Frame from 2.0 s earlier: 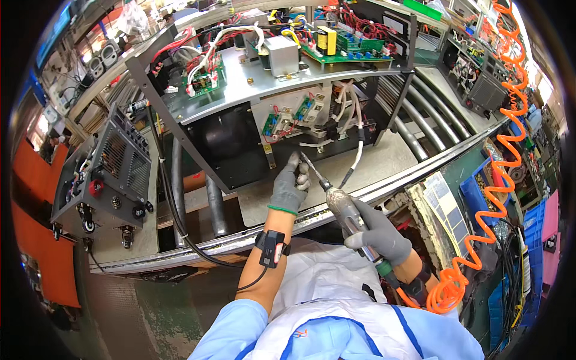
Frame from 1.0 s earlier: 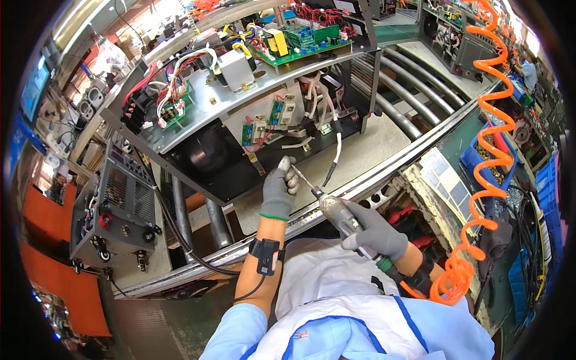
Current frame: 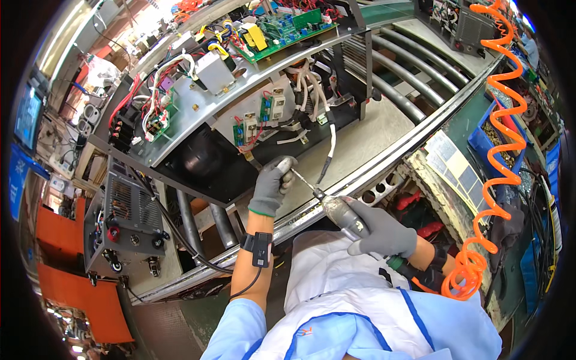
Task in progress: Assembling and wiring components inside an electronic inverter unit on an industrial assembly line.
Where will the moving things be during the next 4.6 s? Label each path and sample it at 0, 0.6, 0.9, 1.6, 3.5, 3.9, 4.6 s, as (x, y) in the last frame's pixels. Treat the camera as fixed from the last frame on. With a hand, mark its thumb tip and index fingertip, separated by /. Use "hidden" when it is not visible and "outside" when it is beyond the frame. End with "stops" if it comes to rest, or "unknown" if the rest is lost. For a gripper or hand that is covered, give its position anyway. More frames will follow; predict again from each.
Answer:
pneumatic screwdriver with orange coiled hose: (348, 220) (355, 219) (358, 217) (362, 215) (335, 210) (330, 207) (319, 206)
thick white cable with black ends: (333, 139) (333, 139) (333, 139) (333, 139) (333, 139) (333, 139) (323, 132)
left hand: (288, 161)/(295, 160) (263, 131)/(262, 141) (265, 131)/(267, 139) (284, 141)/(282, 140) (280, 135)/(285, 137) (276, 137)/(282, 136) (311, 167)/(309, 144)
right hand: (351, 252)/(346, 203) (357, 249)/(353, 200) (360, 246)/(354, 198) (363, 242)/(360, 197) (334, 236)/(333, 192) (326, 229)/(323, 188) (316, 232)/(318, 183)

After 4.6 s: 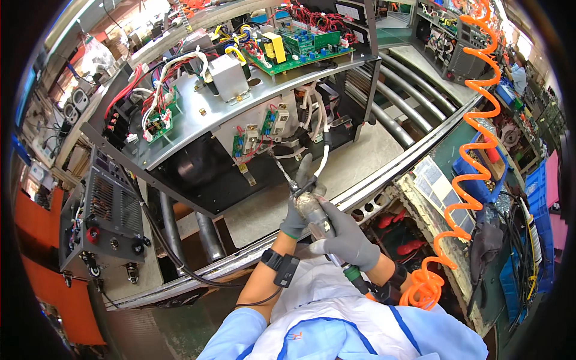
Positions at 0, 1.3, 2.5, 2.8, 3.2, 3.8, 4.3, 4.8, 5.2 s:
pneumatic screwdriver with orange coiled hose: (318, 221) (321, 218) (326, 218) (326, 217) (325, 207) (325, 196) (325, 194) (329, 186) (339, 180)
thick white cable with black ends: (326, 150) (327, 147) (334, 149) (334, 148) (337, 146) (335, 141) (334, 143) (338, 141) (343, 141)
left hand: (309, 183)/(306, 160) (302, 145)/(302, 151) (317, 150)/(324, 166) (319, 150)/(324, 161) (319, 144)/(321, 156) (319, 141)/(314, 152) (319, 140)/(317, 152) (323, 141)/(319, 150) (324, 138)/(320, 145)
right hand: (315, 246)/(316, 199) (315, 245)/(321, 199) (321, 246)/(329, 200) (320, 244)/(326, 198) (319, 233)/(327, 190) (319, 223)/(327, 182) (317, 219)/(327, 179) (322, 210)/(333, 168) (342, 211)/(345, 159)

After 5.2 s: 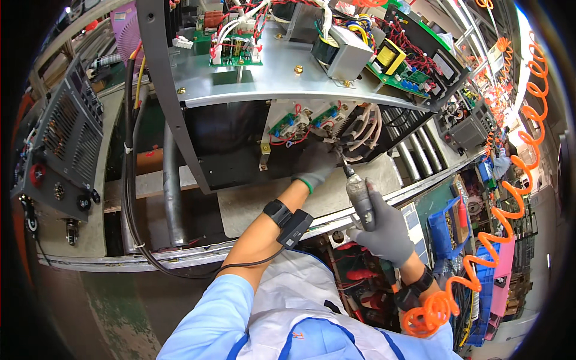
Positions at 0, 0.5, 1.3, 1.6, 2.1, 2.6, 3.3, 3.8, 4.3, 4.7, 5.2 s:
pneumatic screwdriver with orange coiled hose: (361, 202) (359, 209) (360, 204) (360, 199) (359, 196) (351, 212) (360, 213) (361, 210) (361, 202) (360, 202) (356, 200)
thick white cable with black ends: (356, 158) (359, 158) (371, 160) (379, 158) (356, 155) (352, 151) (349, 150) (350, 148) (364, 153) (367, 158) (367, 158)
left hand: (341, 148)/(330, 152) (328, 148)/(329, 150) (312, 131)/(318, 137) (323, 145)/(326, 149) (329, 148)/(331, 148) (331, 147)/(336, 146) (334, 155)/(334, 148) (331, 148)/(335, 151) (331, 148)/(331, 151) (326, 147)/(328, 150) (330, 145)/(327, 146)
right hand: (356, 232)/(371, 183) (353, 232)/(360, 190) (356, 232)/(364, 183) (360, 225)/(365, 179) (361, 226)/(368, 180) (342, 239)/(361, 195) (359, 243)/(357, 200) (350, 239)/(368, 189) (356, 227)/(370, 182) (354, 222)/(364, 180) (347, 224)/(361, 179)

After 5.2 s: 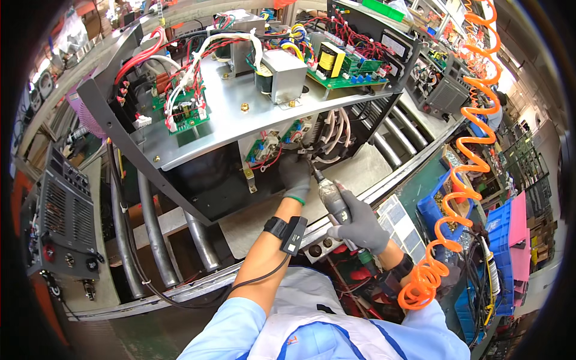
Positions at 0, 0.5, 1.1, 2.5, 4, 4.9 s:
pneumatic screwdriver with orange coiled hose: (336, 206) (327, 211) (325, 223) (335, 260) (338, 237) (338, 242)
left hand: (303, 156)/(301, 157) (275, 174)/(279, 172) (252, 195)/(263, 194) (258, 196)/(262, 201) (263, 173)/(259, 174) (272, 170)/(265, 164)
right hand: (331, 232)/(337, 184) (324, 236)/(329, 186) (327, 247)/(324, 203) (352, 287)/(331, 240) (348, 269)/(332, 215) (342, 274)/(336, 218)

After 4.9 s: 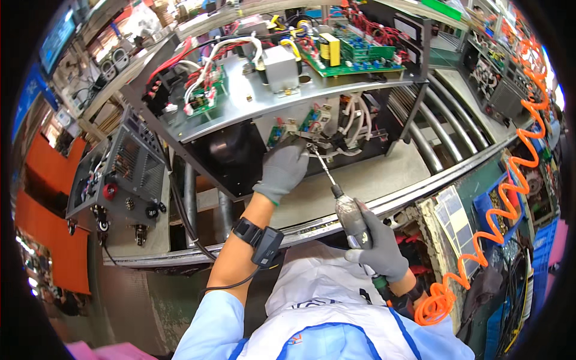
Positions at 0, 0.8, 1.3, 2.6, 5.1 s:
pneumatic screwdriver with orange coiled hose: (354, 225) (350, 221) (351, 220) (334, 217) (417, 186)
left hand: (306, 152)/(303, 147) (309, 149)/(304, 145) (306, 147)/(306, 143) (312, 141)/(314, 134) (313, 138)/(311, 131)
right hand: (348, 256)/(359, 203) (345, 250)/(355, 201) (352, 243)/(347, 202) (329, 236)/(335, 195) (412, 197)/(424, 169)

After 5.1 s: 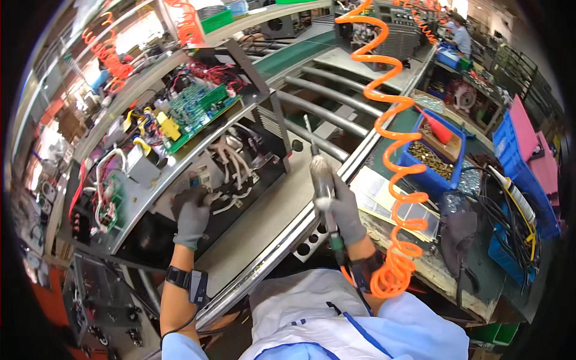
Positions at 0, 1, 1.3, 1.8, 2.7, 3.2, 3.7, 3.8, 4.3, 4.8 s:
pneumatic screwdriver with orange coiled hose: (324, 188) (315, 117) (314, 117) (317, 119) (260, 195) (246, 188) (293, 192) (310, 193) (333, 202) (304, 191)
left hand: (212, 195)/(208, 189) (220, 183)/(215, 180) (218, 183)/(212, 186) (218, 185)/(212, 189) (220, 181)/(213, 183) (221, 179)/(215, 182) (220, 179)/(214, 177) (220, 180)/(215, 172) (221, 181)/(223, 175) (227, 181)/(222, 178)
right hand: (321, 202)/(325, 168) (317, 114)/(305, 100) (314, 110)/(304, 99) (318, 117)/(307, 103) (262, 202)/(260, 174) (239, 198)/(254, 160) (295, 207)/(294, 179) (314, 205)/(306, 183) (328, 211)/(328, 184) (295, 194)/(314, 172)

